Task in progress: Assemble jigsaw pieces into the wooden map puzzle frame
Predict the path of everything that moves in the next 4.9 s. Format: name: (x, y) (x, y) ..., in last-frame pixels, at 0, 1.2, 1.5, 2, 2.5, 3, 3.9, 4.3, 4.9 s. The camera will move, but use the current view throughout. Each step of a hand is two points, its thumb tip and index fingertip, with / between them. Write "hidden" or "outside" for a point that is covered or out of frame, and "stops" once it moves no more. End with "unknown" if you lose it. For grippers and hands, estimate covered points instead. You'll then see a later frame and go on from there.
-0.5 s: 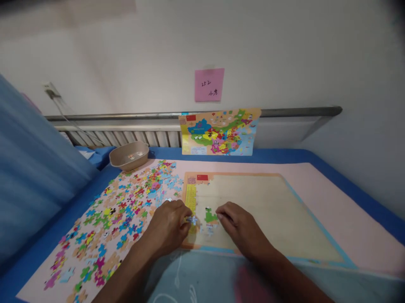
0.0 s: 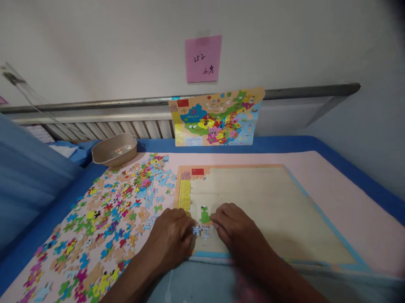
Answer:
left hand: (185, 232)/(190, 234) (186, 227)/(192, 230) (188, 228)/(194, 232) (186, 228)/(191, 234) (186, 230)/(191, 235) (184, 227)/(192, 226) (185, 229)/(193, 232) (188, 231)/(195, 234) (193, 232)/(202, 233)
right hand: (217, 221)/(212, 226) (213, 227)/(204, 222) (213, 234)/(202, 225) (210, 225)/(209, 230) (216, 226)/(209, 228) (214, 224)/(209, 228) (212, 226)/(209, 220) (214, 228)/(211, 222) (215, 228)/(213, 221)

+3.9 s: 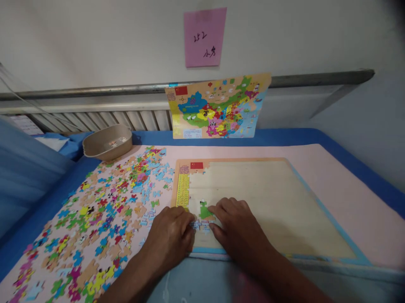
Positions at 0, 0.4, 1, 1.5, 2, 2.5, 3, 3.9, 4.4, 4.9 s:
left hand: (184, 225)/(192, 228) (187, 227)/(194, 230) (192, 228)/(201, 229) (193, 228)/(201, 228) (195, 245)/(203, 248) (192, 242)/(205, 232) (194, 241)/(206, 241) (196, 243)/(207, 237) (196, 245)/(206, 239) (197, 244)/(208, 236)
right hand: (211, 222)/(208, 216) (213, 223)/(210, 217) (215, 223)/(212, 217) (217, 223)/(214, 218) (217, 221)/(212, 217) (218, 221)/(214, 218) (218, 221)/(216, 220) stops

